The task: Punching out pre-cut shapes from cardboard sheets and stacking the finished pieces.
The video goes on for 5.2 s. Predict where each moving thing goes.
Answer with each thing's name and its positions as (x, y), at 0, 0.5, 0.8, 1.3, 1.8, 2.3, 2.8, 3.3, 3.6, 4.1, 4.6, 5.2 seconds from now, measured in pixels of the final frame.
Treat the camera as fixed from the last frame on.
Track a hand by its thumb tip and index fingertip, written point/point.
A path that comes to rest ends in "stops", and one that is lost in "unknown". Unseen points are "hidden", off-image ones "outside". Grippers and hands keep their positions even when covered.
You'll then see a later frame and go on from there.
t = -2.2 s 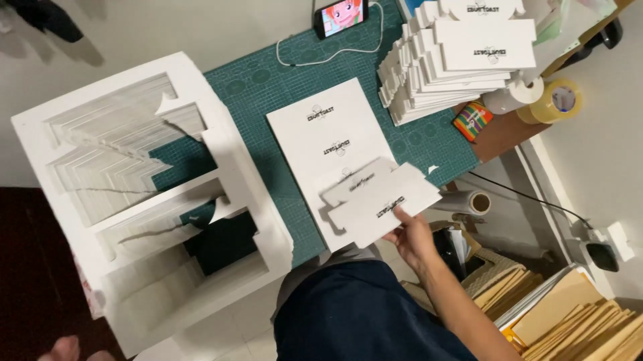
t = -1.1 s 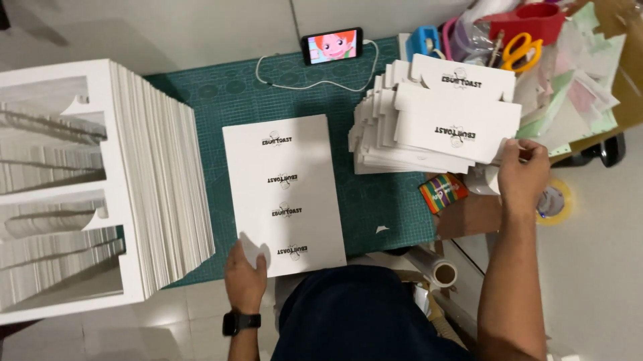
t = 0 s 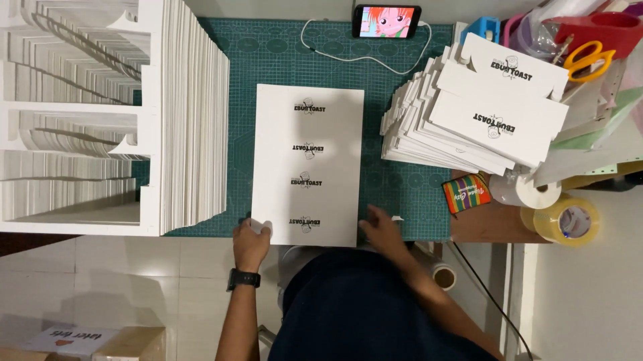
right hand: (360, 224)/(369, 208) (344, 225)/(360, 208) stops

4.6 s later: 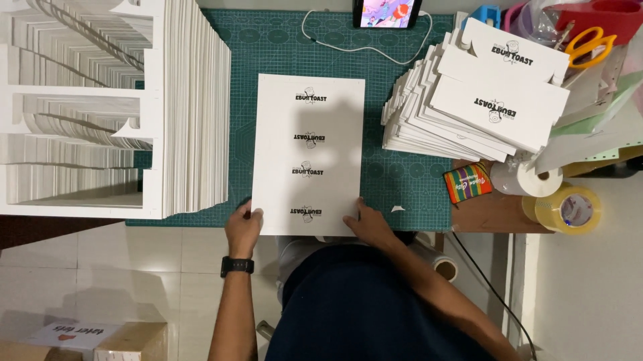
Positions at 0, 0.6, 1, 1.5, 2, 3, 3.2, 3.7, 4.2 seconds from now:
bunch of white pre-cut cardboard sheets: (308, 154) (308, 156) (307, 155) (308, 157) (309, 153) (313, 203) (327, 204) (318, 210) (315, 205)
left hand: (261, 211)/(253, 204) (263, 209)/(251, 204) (264, 209)/(252, 203) (266, 201)/(252, 200) (271, 203)/(264, 197) (230, 291)/(249, 263) (223, 277)/(245, 256) (232, 236)/(213, 218) (231, 226)/(189, 213)
right hand: (344, 216)/(360, 200) (344, 215)/(360, 199) (344, 215)/(360, 199) (344, 215)/(360, 200) (345, 215)/(359, 202) (399, 138)/(377, 155) (442, 152)/(418, 170) (463, 178)/(443, 168) (465, 161)/(434, 187)

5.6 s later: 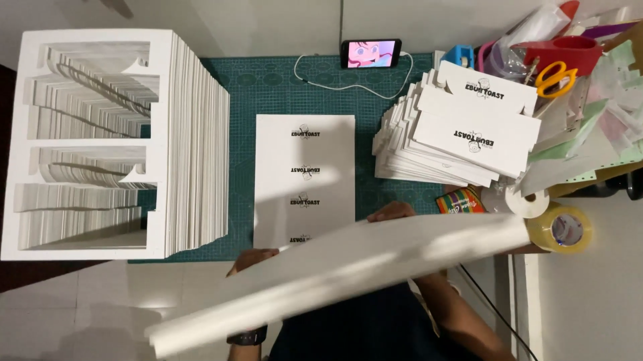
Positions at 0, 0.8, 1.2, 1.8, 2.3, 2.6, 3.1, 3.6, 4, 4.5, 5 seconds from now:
bunch of white pre-cut cardboard sheets: (337, 271) (304, 202) (301, 203) (302, 202) (302, 202) (305, 200) (303, 206) (304, 212) (301, 204) (302, 200) (299, 200)
left hand: (259, 279)/(260, 273) (272, 227)/(260, 232) (276, 226)/(261, 228) (276, 230)/(262, 232) (277, 230)/(257, 227) (281, 234)/(262, 232) (270, 228)/(264, 230) (270, 231)/(251, 223) (267, 223)/(240, 204) (334, 212)/(288, 185) (333, 211)/(285, 185)
right hand: (383, 236)/(379, 211) (340, 191)/(356, 180) (276, 231)/(291, 241) (277, 232)/(288, 240) (281, 246)/(296, 251) (287, 246)/(295, 251) (360, 197)/(367, 192) (340, 210)/(349, 205) (340, 205)/(347, 203) (344, 208)/(352, 206) (340, 217)/(350, 210)

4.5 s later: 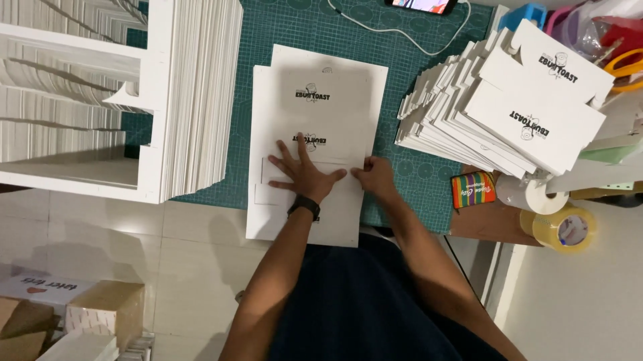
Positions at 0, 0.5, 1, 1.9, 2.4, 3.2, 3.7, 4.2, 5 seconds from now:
left hand: (343, 172)/(297, 134) (342, 171)/(295, 133) (346, 194)/(307, 138) (348, 192)/(308, 135) (341, 207)/(324, 154) (338, 234)/(336, 175) (351, 229)/(336, 170) (343, 230)/(332, 172) (336, 216)/(336, 169)
right hand: (352, 169)/(359, 168) (349, 179)/(359, 174) (350, 188)/(360, 188) (344, 213)/(352, 219) (352, 215)/(349, 224) (351, 222)/(348, 231) (343, 204)/(350, 223) (338, 205)/(343, 219) (327, 218)/(341, 230)

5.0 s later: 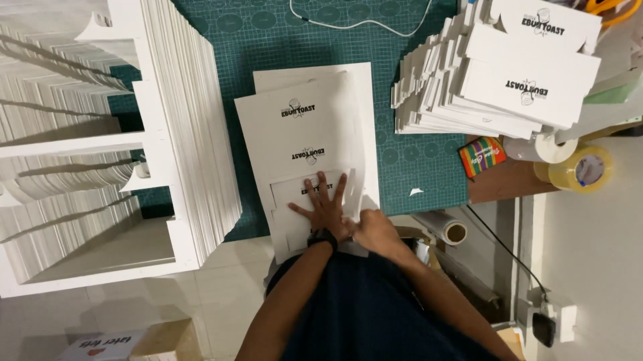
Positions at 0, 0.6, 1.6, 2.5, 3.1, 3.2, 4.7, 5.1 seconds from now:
left hand: (355, 218)/(341, 173) (336, 215)/(340, 174) (278, 230)/(268, 231) (276, 224)/(275, 239) (284, 240)/(289, 257) (285, 241)/(285, 256) (285, 223)/(280, 247) (285, 223)/(279, 250)
right hand: (346, 221)/(362, 227) (348, 214)/(361, 227) (347, 222)/(356, 202) (286, 223)/(298, 232) (291, 247)/(309, 246) (289, 248)/(309, 245) (287, 232)/(306, 239) (289, 229)/(309, 238)

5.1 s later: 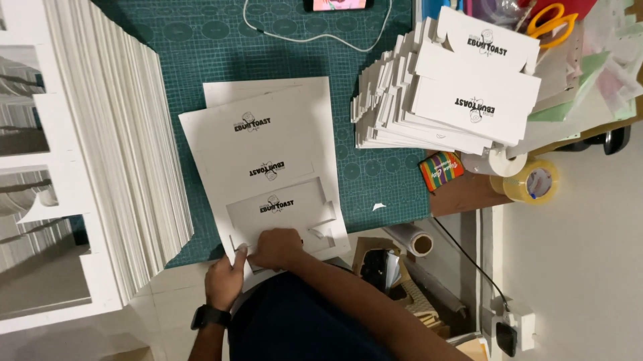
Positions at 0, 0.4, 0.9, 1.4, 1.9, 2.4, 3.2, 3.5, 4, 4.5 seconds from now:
white die-cut box blank with logos: hidden hidden hidden hidden hidden hidden (283, 228) (286, 243) (264, 294) outside
left hand: (243, 247)/(237, 277) (248, 247)/(242, 270) (253, 248)/(247, 266) (249, 251)/(243, 272) (249, 254)/(237, 273) (242, 253)/(239, 247) (249, 279)/(258, 275) (279, 256)/(287, 251) (247, 305)/(246, 305) outside
right hand: (246, 255)/(269, 264) (251, 267)/(272, 262) (252, 266)/(270, 268) (249, 269)/(269, 266) (249, 268)/(268, 260) (247, 267)/(264, 254) (291, 264)/(292, 256) (286, 245)/(283, 227) (282, 246)/(280, 231) (280, 275)/(274, 262)

